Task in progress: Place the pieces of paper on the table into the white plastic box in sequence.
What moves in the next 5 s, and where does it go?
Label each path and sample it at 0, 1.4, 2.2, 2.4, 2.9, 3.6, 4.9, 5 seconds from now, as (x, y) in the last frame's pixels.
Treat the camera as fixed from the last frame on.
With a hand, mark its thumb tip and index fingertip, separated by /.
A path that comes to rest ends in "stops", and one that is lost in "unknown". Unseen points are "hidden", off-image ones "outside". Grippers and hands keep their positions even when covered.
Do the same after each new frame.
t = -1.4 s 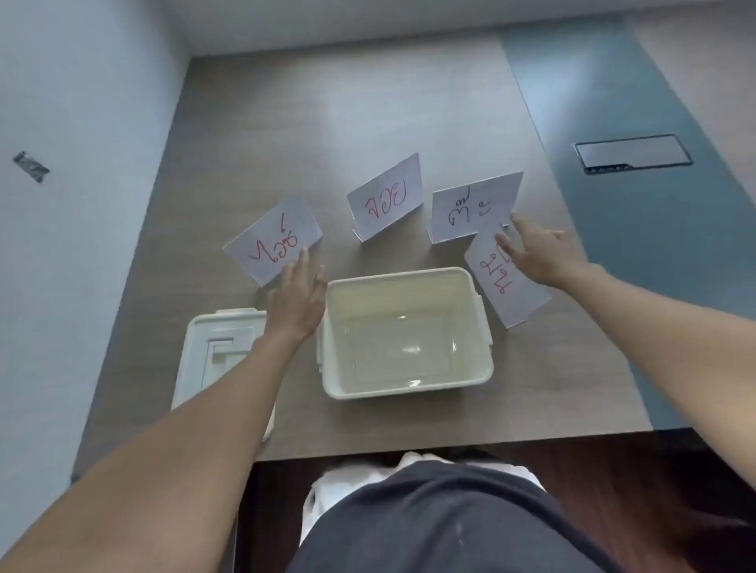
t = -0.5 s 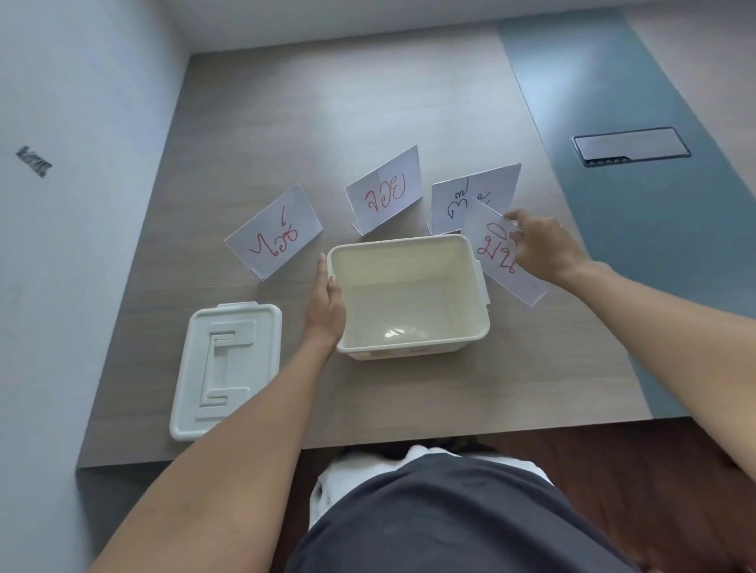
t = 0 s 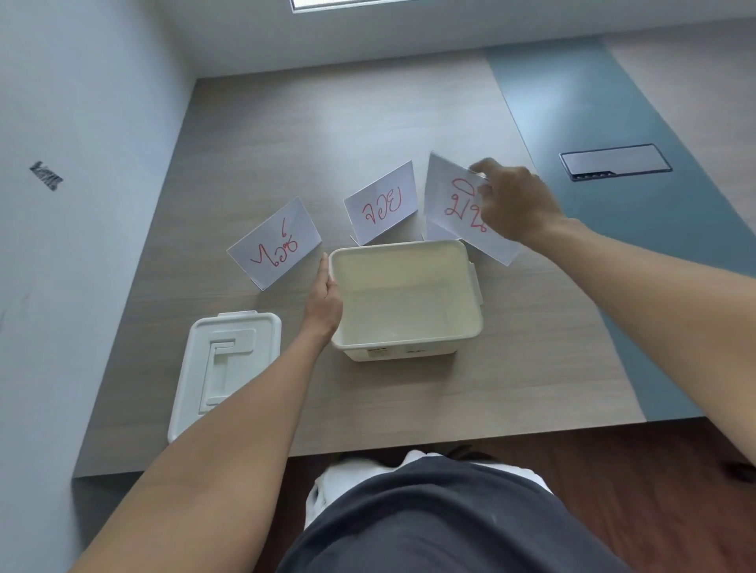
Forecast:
white paper card with red writing มิ้น: (468, 209) (409, 332) (409, 332) (409, 332) (409, 332) hidden hidden hidden
white paper card with dark writing ต๊ะ: (437, 230) (437, 230) (461, 217) (462, 211) (423, 199) (401, 305) (413, 317) (413, 317)
left hand: (331, 277)/(325, 253) (332, 277)/(330, 250) (333, 273)/(331, 250) (332, 273)/(331, 249) (334, 265)/(333, 242) stops
right hand: (489, 191)/(474, 170) (449, 231)/(438, 232) (498, 197)/(480, 201) (489, 192)/(480, 197) (454, 183)/(442, 180) (425, 288)/(413, 284) (386, 201)/(375, 170) (388, 198)/(377, 179)

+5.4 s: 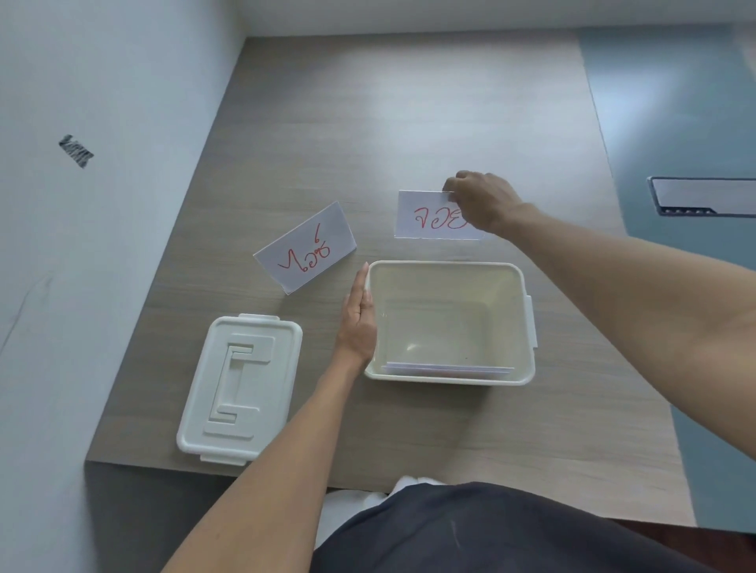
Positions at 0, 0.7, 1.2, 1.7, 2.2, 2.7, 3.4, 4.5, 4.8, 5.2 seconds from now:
white paper card with red writing จอย: (442, 216) (449, 235) (439, 345) (442, 363) (442, 363) (442, 363) (442, 363) (442, 363) (442, 363) hidden
white paper card with red writing ไอซ์: (306, 248) (306, 248) (306, 248) (306, 248) (306, 248) (306, 248) (305, 244) (394, 193) (440, 258) (443, 341)
left hand: (366, 291)/(366, 265) (367, 292)/(368, 266) (367, 293)/(368, 266) (367, 291)/(367, 264) (366, 292)/(367, 266) (366, 287)/(368, 260) (339, 258)/(335, 255) (358, 175)/(366, 169) (402, 238)/(415, 230) (414, 322)/(429, 315)
right hand: (466, 194)/(450, 192) (481, 208)/(472, 209) (458, 327)/(445, 325) (424, 298)/(422, 302) (442, 254)/(443, 258) (507, 277)/(511, 255) (520, 283)/(516, 254) (519, 282)/(514, 255) stops

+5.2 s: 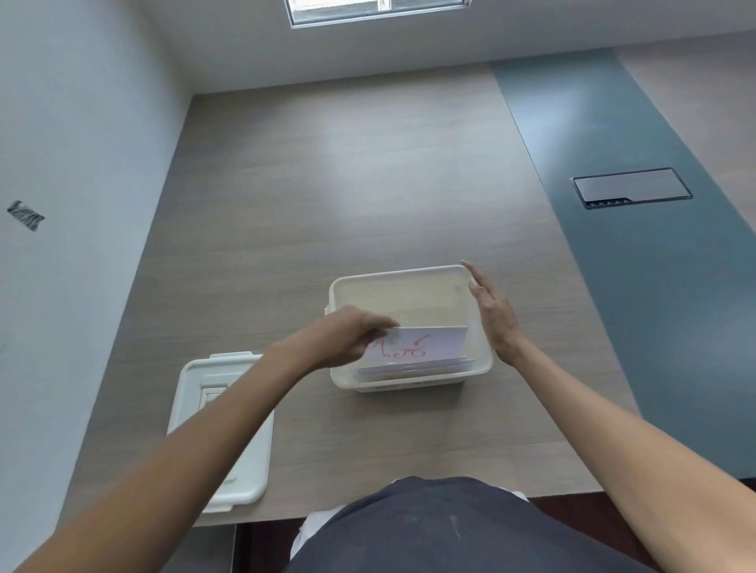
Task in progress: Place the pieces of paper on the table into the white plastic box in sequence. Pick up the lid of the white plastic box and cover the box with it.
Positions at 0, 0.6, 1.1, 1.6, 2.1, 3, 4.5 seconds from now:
white paper card with red writing ไอซ์: (410, 347) (412, 364) (412, 364) (412, 364) (412, 364) (412, 364) hidden
white plastic lid with handle: (216, 413) (216, 413) (216, 413) (216, 413) (206, 444) (205, 317) (408, 327)
left hand: (378, 332)/(392, 324) (396, 313)/(397, 307) (303, 297)/(286, 269) (147, 439)/(112, 432) (166, 525)/(171, 528) (141, 356)/(140, 366) (334, 310)/(344, 325)
right hand: (471, 283)/(460, 264) (470, 281)/(463, 260) (376, 277)/(379, 244) (211, 352)/(207, 322) (224, 392)/(230, 361) (272, 251)/(290, 265) (470, 300)/(478, 306)

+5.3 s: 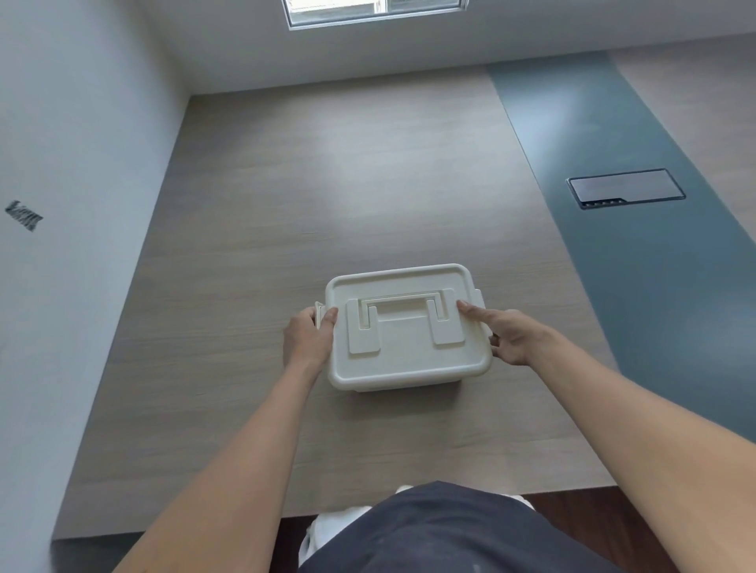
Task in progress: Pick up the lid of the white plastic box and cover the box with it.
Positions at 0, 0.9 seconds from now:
white plastic lid with handle: (406, 325) (396, 295)
left hand: (331, 308)/(326, 329) (323, 279)/(321, 289)
right hand: (454, 307)/(469, 316) (457, 269)/(461, 294)

